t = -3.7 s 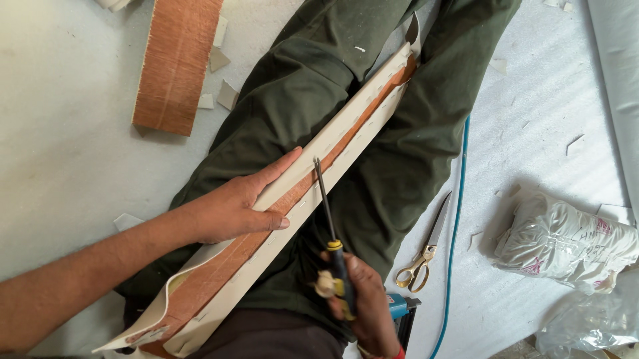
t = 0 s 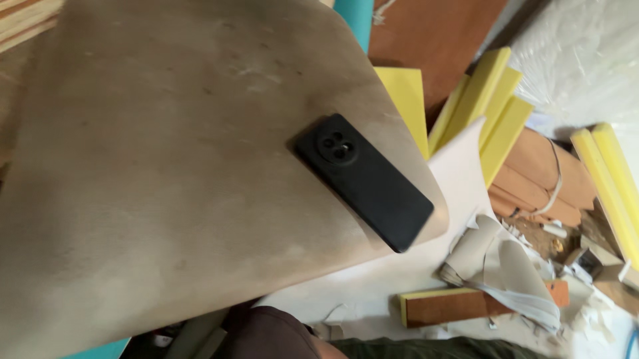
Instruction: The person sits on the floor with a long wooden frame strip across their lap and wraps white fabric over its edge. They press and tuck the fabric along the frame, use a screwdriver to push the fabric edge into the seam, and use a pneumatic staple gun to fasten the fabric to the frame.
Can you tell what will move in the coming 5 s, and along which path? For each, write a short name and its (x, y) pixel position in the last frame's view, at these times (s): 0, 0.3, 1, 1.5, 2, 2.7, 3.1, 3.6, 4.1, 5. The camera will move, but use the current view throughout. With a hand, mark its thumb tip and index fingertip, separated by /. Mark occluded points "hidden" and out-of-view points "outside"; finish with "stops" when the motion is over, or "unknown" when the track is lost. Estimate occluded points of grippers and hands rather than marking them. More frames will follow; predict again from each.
left hand: outside/(498, 346) outside outside outside outside outside outside outside unknown
right hand: (443, 345)/(431, 337) outside outside outside outside outside outside outside outside outside

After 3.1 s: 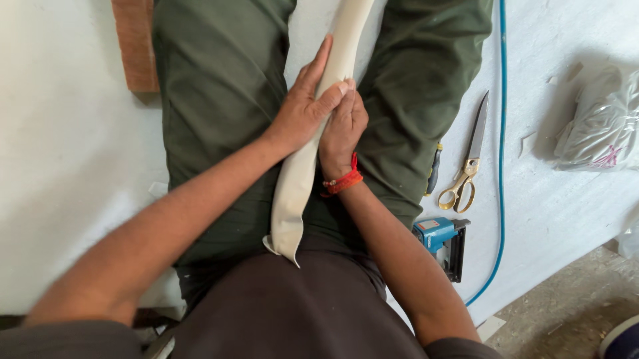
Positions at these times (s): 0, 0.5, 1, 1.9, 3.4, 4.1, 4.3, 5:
wooden strip wrapped in white fabric: (332, 90) (327, 92) (329, 89) (330, 90) (411, 141) (403, 148) (403, 143) (335, 83)
blue pneumatic staple gun: (441, 244) (441, 244) (441, 244) (441, 244) (448, 203) (466, 197) (502, 218) (450, 213)
left hand: (343, 90)/(326, 36) (329, 96)/(325, 50) unknown
right hand: (353, 85)/(328, 93) (353, 71)/(328, 93) (355, 76)/(329, 96) (443, 200)/(450, 200) (425, 232)/(430, 218) (447, 232)/(449, 207) (470, 239)/(475, 226) (422, 236)/(468, 210)

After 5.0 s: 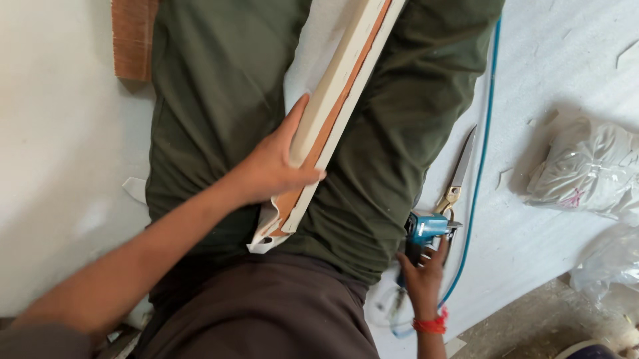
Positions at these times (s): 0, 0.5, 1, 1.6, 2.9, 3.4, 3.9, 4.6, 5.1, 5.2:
wooden strip wrapped in white fabric: (334, 95) (350, 107) (348, 128) (357, 113) (323, 96) (334, 85) (334, 80) (329, 89) (317, 78) (320, 76)
left hand: (320, 167)/(304, 90) (337, 238)/(322, 162) (317, 148)/(305, 105) (332, 121)/(338, 85) (309, 163)/(312, 111) (340, 31)/(327, 18) (347, 133)/(315, 69) (333, 136)/(314, 80) (302, 158)/(295, 91) (302, 155)/(297, 89)
right hand: (398, 255)/(444, 234) (370, 156)/(339, 151) (371, 149)/(335, 147) (360, 160)/(332, 162) (334, 129)/(304, 134) (338, 131)/(310, 136) (341, 130)/(319, 116) (334, 140)/(312, 133) (318, 126)/(298, 144) (335, 149)/(318, 156)

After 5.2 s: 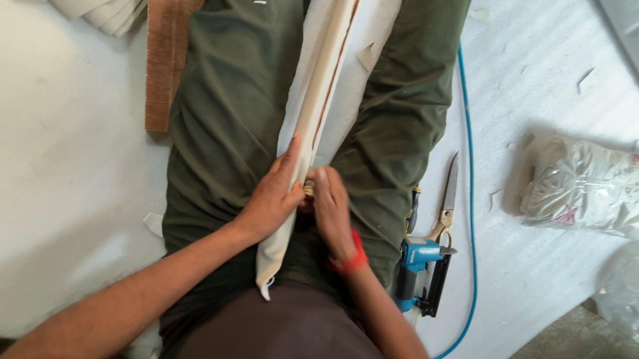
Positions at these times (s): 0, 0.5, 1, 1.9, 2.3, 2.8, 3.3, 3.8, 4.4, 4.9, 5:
wooden strip wrapped in white fabric: (312, 120) (397, 168) (403, 166) (407, 169) (407, 171) (403, 175) (336, 107) (335, 122) (319, 115) (293, 110) (280, 125)
blue pneumatic staple gun: (422, 269) (425, 264) (495, 284) (410, 272) (424, 263) (432, 251) (444, 254) (405, 273) stops
left hand: (300, 188)/(292, 131) (352, 213)/(373, 162) (350, 217)/(379, 162) (357, 220)/(384, 161) (354, 220)/(382, 164) (352, 221)/(383, 167) (320, 142)/(327, 80) (314, 153)/(309, 126) (278, 163)/(294, 131) (194, 171)/(257, 142) (188, 187)/(246, 144)
right hand: (329, 180)/(315, 188) (400, 281)/(438, 269) (461, 294)/(471, 283) (394, 294)/(399, 285) (407, 291)/(409, 274) (417, 285)/(417, 268) (432, 274)/(460, 257) (396, 245)/(395, 229) (315, 169)/(316, 161) (274, 168)/(276, 168) (268, 167)/(270, 166)

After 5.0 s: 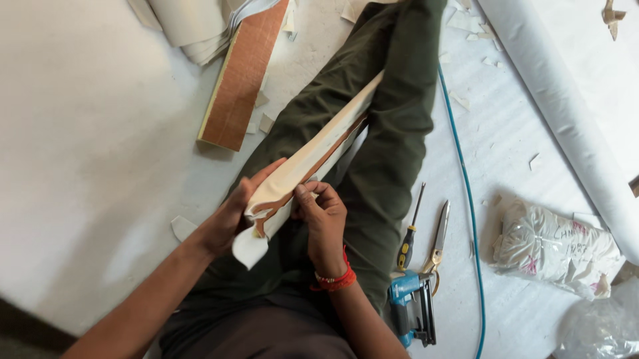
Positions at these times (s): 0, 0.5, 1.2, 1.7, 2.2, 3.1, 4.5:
wooden strip wrapped in white fabric: (319, 155) (323, 163) (328, 158) (337, 171) (335, 173) stops
left hand: (245, 190)/(283, 167) (294, 230)/(293, 169) (295, 232)/(293, 176) (318, 171)/(351, 178) (325, 167)/(339, 177) (313, 188)/(316, 166) (314, 197)/(323, 153)
right hand: (302, 187)/(302, 188) (336, 192)/(322, 190) (319, 180)/(308, 201) (323, 193)/(314, 210) (327, 202)/(316, 213) (317, 206)/(310, 222) (344, 240)/(337, 236)

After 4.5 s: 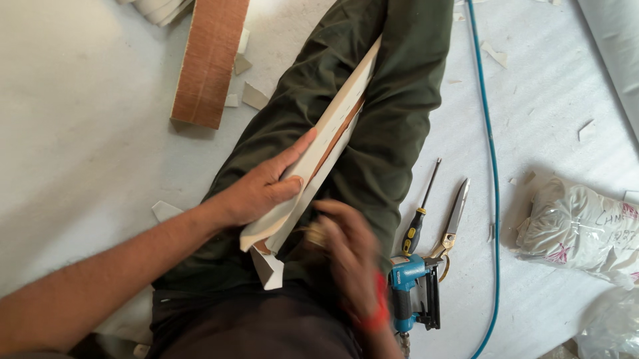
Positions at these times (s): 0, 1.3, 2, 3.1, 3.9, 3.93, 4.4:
wooden strip wrapped in white fabric: (319, 155) (302, 136) (304, 140) (286, 148) (290, 144) (289, 146) (281, 145)
blue pneumatic staple gun: (414, 289) (355, 200) (374, 190) (406, 297) hidden hidden hidden
left hand: (299, 182)/(312, 128) (275, 175)/(303, 107) (273, 179)/(306, 109) (245, 234)/(239, 220) (247, 241)/(232, 199) (247, 241)/(232, 199) (251, 243)/(224, 192)
right hand: (338, 227)/(331, 221) (333, 238)/(343, 230) (350, 227)/(356, 215) (413, 269)/(421, 256) (280, 195)/(267, 202) (279, 195)/(266, 204) (261, 212)/(273, 234)

